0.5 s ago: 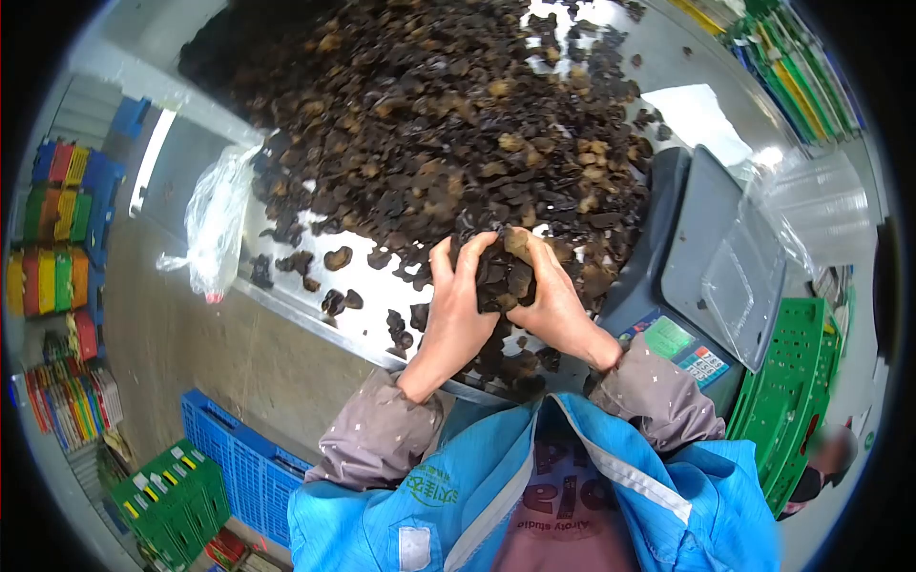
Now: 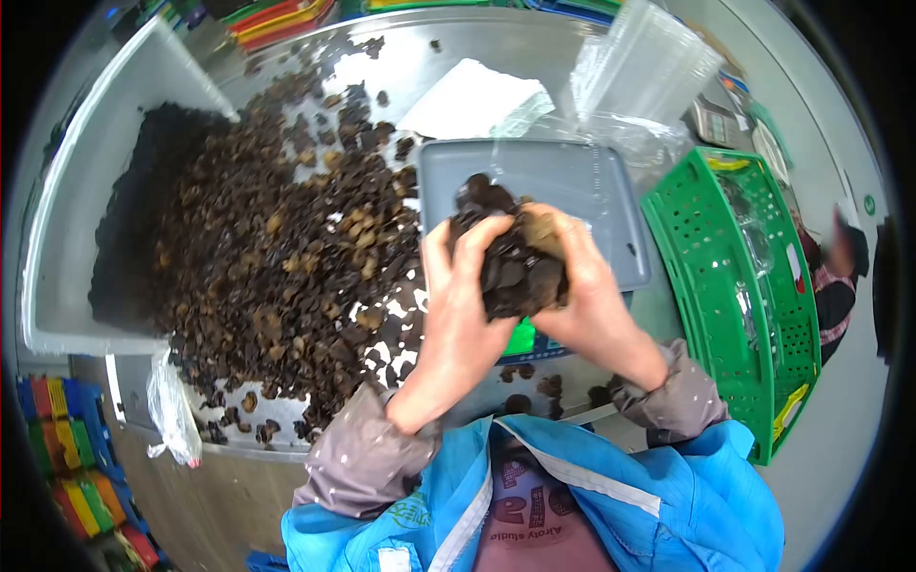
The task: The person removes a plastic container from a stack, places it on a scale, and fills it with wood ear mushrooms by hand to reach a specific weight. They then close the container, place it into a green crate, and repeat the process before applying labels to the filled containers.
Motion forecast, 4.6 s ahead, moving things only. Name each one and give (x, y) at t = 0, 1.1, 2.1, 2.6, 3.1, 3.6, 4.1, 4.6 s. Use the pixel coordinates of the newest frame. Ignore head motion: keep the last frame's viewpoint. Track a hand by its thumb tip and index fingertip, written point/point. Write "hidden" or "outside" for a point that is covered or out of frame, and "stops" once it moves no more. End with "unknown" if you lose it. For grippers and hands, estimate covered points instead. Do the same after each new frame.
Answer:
handful of wood ear mushrooms: (510, 257) (585, 237) stops
left hand: (507, 299)/(502, 221) (377, 324)/(367, 303) (373, 333)/(367, 292) (418, 331)/(411, 310) (517, 303)/(514, 281) (489, 297)/(487, 278) (484, 281)/(484, 280) (405, 214)/(404, 178)
right hand: (526, 288)/(536, 209) (433, 419)/(397, 395) (598, 268)/(612, 238) (624, 201)/(627, 195) (511, 399)/(506, 386) (553, 353)/(547, 340) (571, 335)/(566, 325) (642, 266)/(635, 255)

